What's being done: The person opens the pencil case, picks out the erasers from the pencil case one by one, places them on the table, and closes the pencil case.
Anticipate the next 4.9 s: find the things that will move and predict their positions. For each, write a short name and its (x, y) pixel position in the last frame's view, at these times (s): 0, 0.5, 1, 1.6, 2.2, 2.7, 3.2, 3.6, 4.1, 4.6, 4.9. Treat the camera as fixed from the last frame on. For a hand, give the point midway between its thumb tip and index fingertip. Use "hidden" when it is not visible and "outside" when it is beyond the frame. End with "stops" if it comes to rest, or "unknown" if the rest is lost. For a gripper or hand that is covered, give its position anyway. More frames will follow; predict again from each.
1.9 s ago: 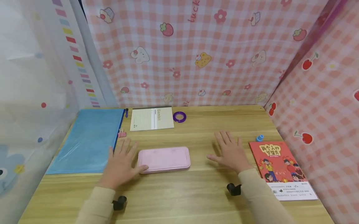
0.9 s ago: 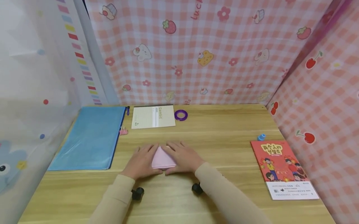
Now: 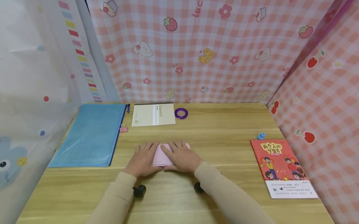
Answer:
left hand: (161, 153) (161, 152) (162, 153) (161, 153) (149, 153) stops
right hand: (162, 155) (162, 155) (162, 155) (162, 154) (186, 151) (187, 141) (186, 135) (186, 135) (186, 135) (190, 137) (189, 145)

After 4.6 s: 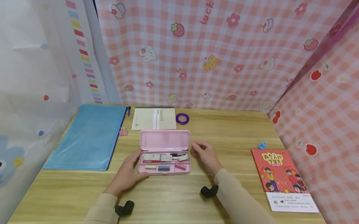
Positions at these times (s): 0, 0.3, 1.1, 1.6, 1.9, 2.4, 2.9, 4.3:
small white eraser: (183, 158) (183, 158) (182, 158) (185, 154) (203, 144) (219, 146) (214, 143) (214, 143)
right hand: (191, 143) (190, 151) (181, 154) (184, 153) (200, 144) (215, 144) (210, 142) (175, 153)

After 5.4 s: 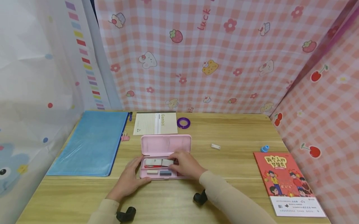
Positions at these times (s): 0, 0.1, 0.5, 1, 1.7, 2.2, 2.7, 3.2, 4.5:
medium white eraser: (168, 162) (168, 163) (167, 163) (173, 161) (220, 154) stops
right hand: (167, 162) (166, 162) (167, 160) (175, 156) (219, 150) (219, 150) (218, 152) (218, 151) (157, 159)

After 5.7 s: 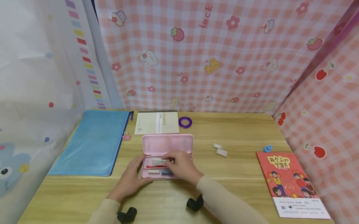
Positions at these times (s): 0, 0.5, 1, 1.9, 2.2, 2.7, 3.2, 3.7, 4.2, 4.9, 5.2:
large white eraser: (160, 162) (211, 161) (220, 160) (221, 158) stops
right hand: (163, 158) (212, 159) (221, 157) (221, 157) (221, 157) (222, 156) (203, 160) (182, 169) stops

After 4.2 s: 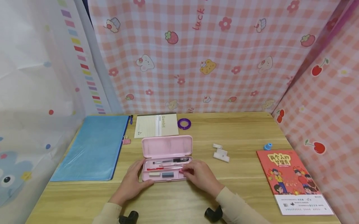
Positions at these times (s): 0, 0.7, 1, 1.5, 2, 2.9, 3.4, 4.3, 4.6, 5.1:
pink eraser: (183, 172) (183, 171) (183, 171) (184, 171) (201, 168) (228, 168) stops
right hand: (181, 169) (181, 168) (181, 168) (182, 167) (199, 164) (225, 164) (223, 164) (222, 163) (211, 161) (171, 171)

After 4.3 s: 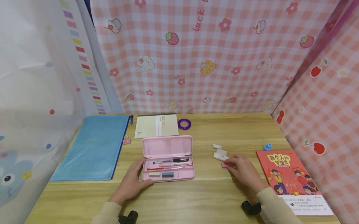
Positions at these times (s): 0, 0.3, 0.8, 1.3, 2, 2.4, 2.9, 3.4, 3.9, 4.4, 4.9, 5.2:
blue-gray eraser: (168, 175) (168, 175) (168, 175) (167, 175) (167, 174) (169, 172) (196, 170) (216, 173) (219, 172) (220, 171) stops
right hand: (222, 163) (211, 161) (171, 170) (164, 172) (164, 171) (166, 169) (192, 167) (212, 169) (215, 170) (216, 168) (216, 167) (212, 165)

